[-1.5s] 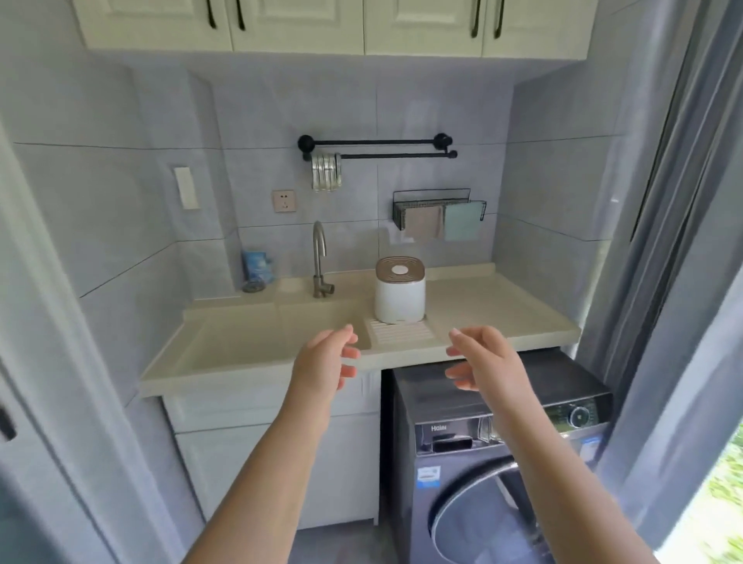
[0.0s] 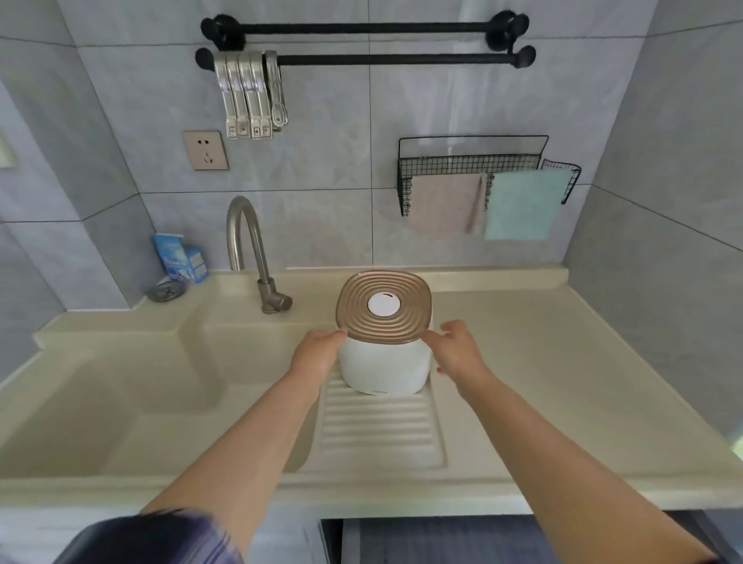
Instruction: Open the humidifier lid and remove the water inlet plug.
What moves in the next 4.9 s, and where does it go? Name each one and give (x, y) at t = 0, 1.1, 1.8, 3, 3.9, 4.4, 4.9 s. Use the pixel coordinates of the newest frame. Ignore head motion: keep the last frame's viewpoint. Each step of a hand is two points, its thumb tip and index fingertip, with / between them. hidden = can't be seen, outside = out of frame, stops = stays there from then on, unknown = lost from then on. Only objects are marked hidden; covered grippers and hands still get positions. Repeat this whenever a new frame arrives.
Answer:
white humidifier water tank: (384, 358) (375, 377) (369, 416) (364, 374) stops
ridged rose-gold humidifier lid: (384, 306) (371, 318) (364, 348) (362, 338) (420, 343) (510, 375) (501, 413)
left hand: (345, 329)/(341, 345) (340, 346)/(341, 335) (336, 390)/(322, 377) (323, 369)/(311, 339) (347, 323)/(339, 294) (467, 396)/(464, 362) (465, 434)/(470, 420)
right hand: (420, 329)/(437, 326) (411, 347)/(411, 335) (412, 377)/(420, 359) (419, 352)/(418, 335) (478, 339)/(472, 326) (576, 391)/(563, 381) (553, 442)/(541, 429)

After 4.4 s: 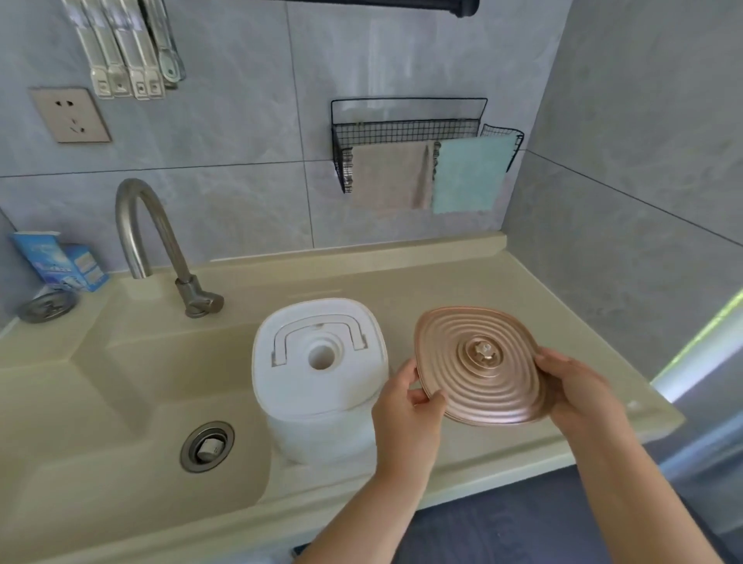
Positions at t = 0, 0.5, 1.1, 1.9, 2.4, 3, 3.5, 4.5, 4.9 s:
white humidifier water tank: (323, 379) (323, 379) (323, 379) (326, 379) (319, 383) (260, 384) (218, 384) (302, 376) (319, 393)
ridged rose-gold humidifier lid: (482, 364) (469, 396) (465, 394) (458, 395) stops
black water inlet plug: hidden hidden hidden hidden hidden hidden (298, 311) (291, 307) (306, 325)
left hand: (442, 394)/(439, 362) (436, 425)/(439, 408) (447, 450)/(436, 416) (300, 361)/(257, 365) (299, 352)/(248, 318) (185, 394)/(189, 370) (187, 435)/(198, 422) (240, 356)/(234, 343) (261, 381)/(247, 359)
right hand: (540, 367)/(526, 356) (517, 414)/(506, 404) (507, 402)/(495, 391) (384, 353)/(380, 345) (370, 355)/(366, 344) (348, 364)/(353, 356) (293, 403)/(280, 391) (354, 357)/(346, 340) (368, 375)/(358, 361)

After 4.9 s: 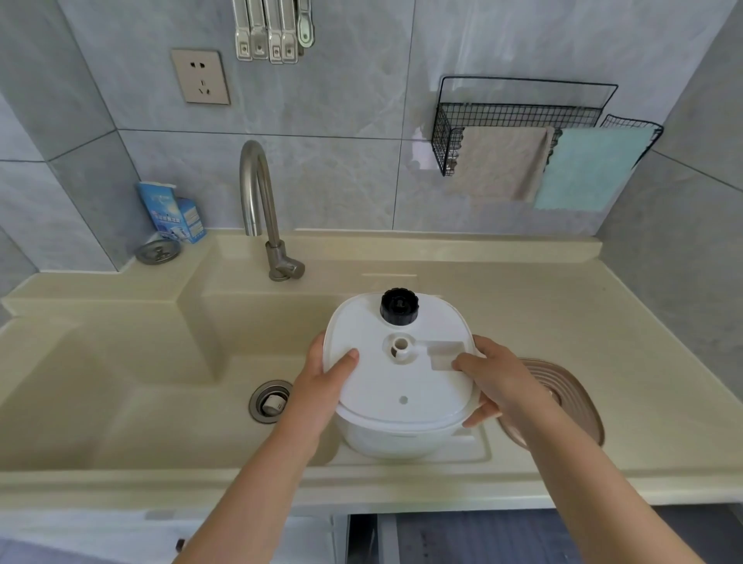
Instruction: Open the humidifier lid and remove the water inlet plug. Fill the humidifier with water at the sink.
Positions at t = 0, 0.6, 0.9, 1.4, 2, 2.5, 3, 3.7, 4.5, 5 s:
white humidifier water tank: (401, 373) (402, 378) (403, 379) (404, 380) (407, 378) (404, 377) (402, 377) (402, 375) (402, 375) (369, 350)
black water inlet plug: (399, 305) (397, 305) (396, 300) (396, 304) (398, 307) (455, 279) (491, 336) stops
left hand: (355, 351)/(341, 328) (356, 348)/(345, 330) (358, 351)/(346, 329) (359, 356)/(351, 328) (358, 356)/(347, 326) (359, 358)/(347, 328) (358, 358)/(345, 328) (354, 357)/(342, 325) (355, 357)/(347, 327) (305, 336)/(300, 301)
right hand: (458, 365)/(449, 349) (435, 300)/(451, 299) (378, 307)/(404, 303) (378, 316)/(398, 306) (388, 321)/(378, 293) (442, 298)/(447, 266) (487, 353)/(488, 337) (483, 344)/(482, 318) (454, 367)/(433, 353) (414, 340)/(401, 320)

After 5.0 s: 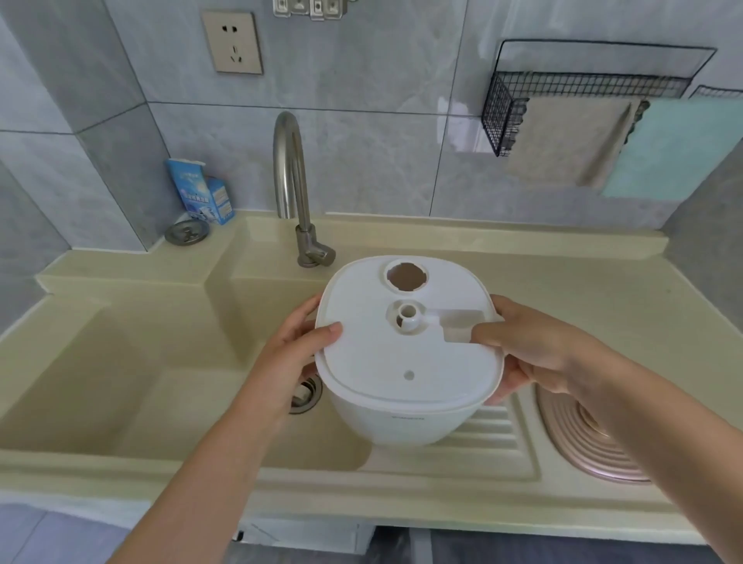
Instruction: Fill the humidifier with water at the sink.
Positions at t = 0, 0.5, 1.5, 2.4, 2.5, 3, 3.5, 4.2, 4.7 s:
white humidifier water tank: (407, 350) (298, 334) (286, 326) (299, 313) (300, 314) (291, 318) stops
metal faucet handle: (324, 255) (324, 255) (318, 252) (317, 244) (316, 244) (309, 243) (300, 240) stops
left hand: (342, 333)/(336, 294) (233, 311)/(253, 302) (299, 216)/(311, 243) (309, 213)/(322, 252) (309, 212)/(323, 252) (291, 221)/(308, 254) (257, 271)/(256, 290) (251, 276)/(263, 293) (249, 276)/(259, 291)
right hand: (464, 344)/(448, 320) (346, 329)/(350, 303) (331, 324)/(344, 300) (340, 309)/(348, 295) (341, 310)/(349, 295) (333, 311)/(338, 298) (333, 313)/(342, 299) (328, 315)/(338, 301) (327, 315)/(335, 300)

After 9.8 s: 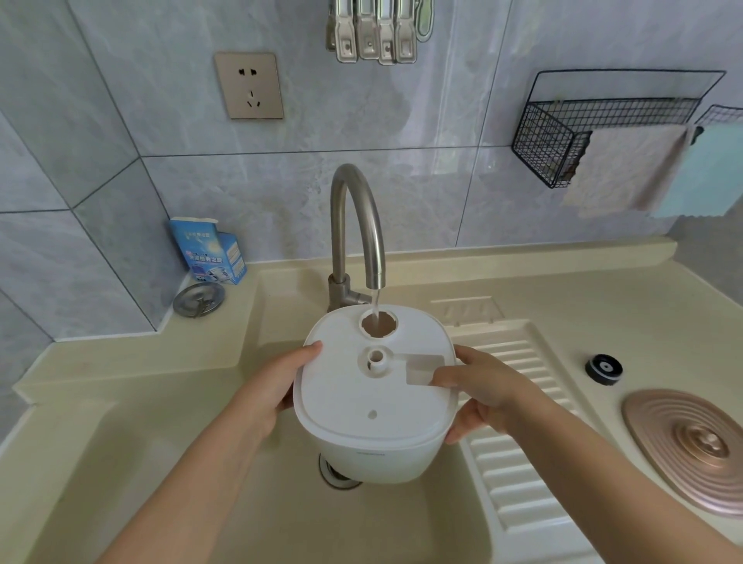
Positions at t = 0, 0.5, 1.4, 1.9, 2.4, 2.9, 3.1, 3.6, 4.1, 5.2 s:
white humidifier water tank: (375, 393) (376, 397) (373, 398) (369, 400) (367, 402) (367, 406) (368, 404) (371, 405) (376, 404) (379, 407)
left hand: (321, 346)/(329, 360) (321, 350)/(329, 364) (319, 351)/(327, 364) (317, 351)/(324, 362) (314, 354)/(323, 364) (313, 356)/(322, 367) (313, 355)/(322, 365) (318, 356)/(326, 367) (324, 357)/(330, 367) (341, 305)/(348, 310)
right hand: (429, 386)/(423, 361) (429, 392)/(423, 366) (428, 393)/(423, 369) (425, 397)/(424, 367) (422, 399)/(419, 371) (424, 405)/(417, 377) (426, 404)/(418, 375) (429, 404)/(421, 376) (432, 405)/(426, 373) (434, 404)/(428, 373)

